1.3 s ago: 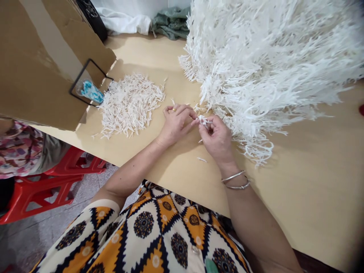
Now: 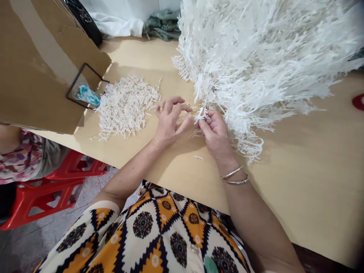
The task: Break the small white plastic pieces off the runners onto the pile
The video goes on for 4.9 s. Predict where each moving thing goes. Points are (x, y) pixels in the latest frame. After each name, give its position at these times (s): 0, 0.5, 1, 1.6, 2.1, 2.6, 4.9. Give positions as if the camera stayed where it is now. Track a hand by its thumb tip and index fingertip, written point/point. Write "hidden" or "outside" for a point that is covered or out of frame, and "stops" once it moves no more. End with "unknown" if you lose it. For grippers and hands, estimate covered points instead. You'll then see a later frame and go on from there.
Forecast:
small white plastic runner bunch: (202, 116) (200, 116) (199, 120) (201, 117) (207, 121) (204, 124) hidden
left hand: (190, 114)/(187, 110) (190, 120)/(187, 120) (171, 106)/(173, 108) (195, 116)/(186, 108) (193, 118)/(189, 114) (150, 98)/(150, 91) (177, 113)/(175, 113)
right hand: (198, 120)/(199, 117) (195, 120)/(199, 119) (195, 120)/(198, 123) (191, 122)/(194, 117) (194, 120)/(196, 121) (193, 124)/(195, 127) unknown

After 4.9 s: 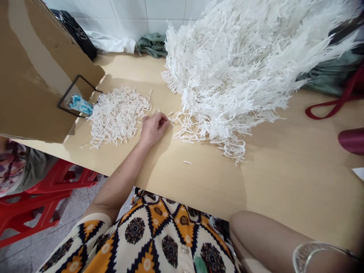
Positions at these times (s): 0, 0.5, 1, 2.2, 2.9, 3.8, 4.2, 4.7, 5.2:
white plastic sprig with small pieces: hidden hidden hidden hidden hidden (222, 129) (209, 132) (191, 132) (184, 126)
left hand: (167, 122)/(166, 122) (168, 122)/(167, 122) (166, 120)/(165, 115) (176, 146)/(174, 145) (182, 136)/(180, 134) (194, 156)/(184, 153) (195, 154)/(189, 146) (186, 130)/(184, 129) (177, 119)/(174, 122)

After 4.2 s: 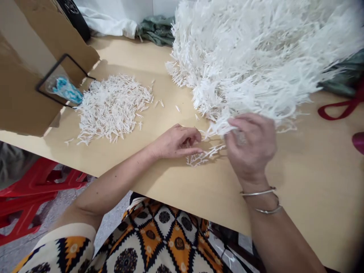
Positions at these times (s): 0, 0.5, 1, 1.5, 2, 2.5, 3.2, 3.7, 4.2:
white plastic sprig with small pieces: (222, 128) (201, 127) (194, 120) (195, 122) (181, 110) (188, 115) (184, 122) (185, 131) (182, 122)
branched white plastic runner scrap: (205, 155) (205, 155) (205, 155) (193, 146) (190, 155) (195, 171) stops
left hand: (204, 154)/(196, 144) (196, 124)/(191, 125) (186, 110)/(180, 115) (190, 110)/(182, 118) (169, 102)/(168, 108) (178, 112)/(175, 115) (180, 103)/(171, 115) (186, 118)/(176, 123) (183, 113)/(176, 118)
right hand: (230, 130)/(225, 123) (206, 140)/(210, 126) (188, 145)/(191, 138) (215, 139)/(214, 138) (192, 145)/(196, 150) (200, 147)/(199, 146) (189, 126)/(189, 127) (190, 129)/(188, 125) (185, 126)/(185, 115)

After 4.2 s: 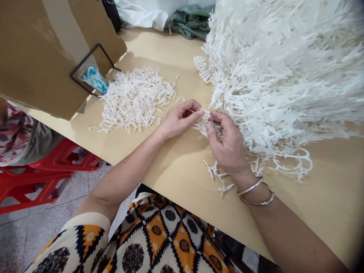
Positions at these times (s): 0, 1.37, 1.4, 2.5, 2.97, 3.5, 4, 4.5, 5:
white plastic sprig with small pieces: (205, 121) (208, 130) (207, 129) (210, 127) (212, 129) (208, 130) (209, 128) (208, 129) (205, 132)
left hand: (209, 111)/(199, 116) (209, 121)/(202, 123) (207, 121)/(201, 123) (217, 125)/(207, 124) (219, 124)/(209, 123) (213, 115)/(203, 119) (209, 113)/(204, 116) (211, 120)/(205, 122) (174, 88)/(171, 87)
right hand: (208, 126)/(210, 114) (208, 127)/(207, 131) (208, 127)/(206, 132) (213, 125)/(210, 125) (213, 123)/(215, 123) (211, 123)/(214, 125) (212, 120)/(215, 124) (211, 122)/(213, 124) (210, 126)/(213, 126)

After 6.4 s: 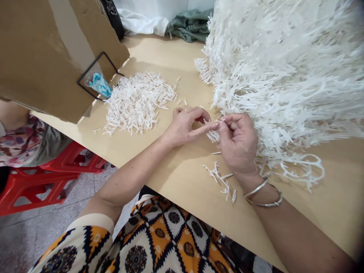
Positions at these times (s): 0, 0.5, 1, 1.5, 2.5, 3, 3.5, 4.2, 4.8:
left hand: (219, 123)/(207, 123) (213, 114)/(205, 118) (172, 93)/(170, 92) (216, 117)/(208, 119) (188, 99)/(184, 96) (218, 125)/(208, 125) (207, 120)/(204, 123) (217, 123)/(209, 120) (205, 117)/(201, 124)
right hand: (218, 123)/(222, 123) (211, 125)/(212, 125) (210, 129)/(211, 129) (212, 127)/(213, 127) (214, 125)/(217, 126) (218, 121)/(222, 120) (212, 126)/(216, 122) (217, 122)/(225, 117) (213, 125)/(215, 122)

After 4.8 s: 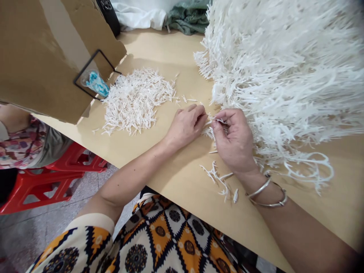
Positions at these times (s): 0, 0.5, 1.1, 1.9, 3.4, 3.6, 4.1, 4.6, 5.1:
white plastic sprig with small pieces: (214, 125) (218, 124) (219, 123) (212, 129) (214, 122) (220, 124) (219, 124) (217, 123) (208, 131)
left hand: (205, 115)/(202, 121) (192, 95)/(194, 106) (219, 120)/(209, 118) (174, 102)/(177, 94) (198, 109)/(199, 113) (182, 99)/(183, 103) (178, 99)/(179, 94) (209, 118)/(205, 118) (178, 100)/(179, 101)
right hand: (213, 123)/(215, 119) (221, 120)/(225, 115) (217, 118)/(225, 114) (213, 126)/(214, 121) (212, 123)/(215, 121) (217, 122)/(221, 123) (216, 120)/(222, 117) (213, 122)/(217, 120) (208, 128)/(209, 128)

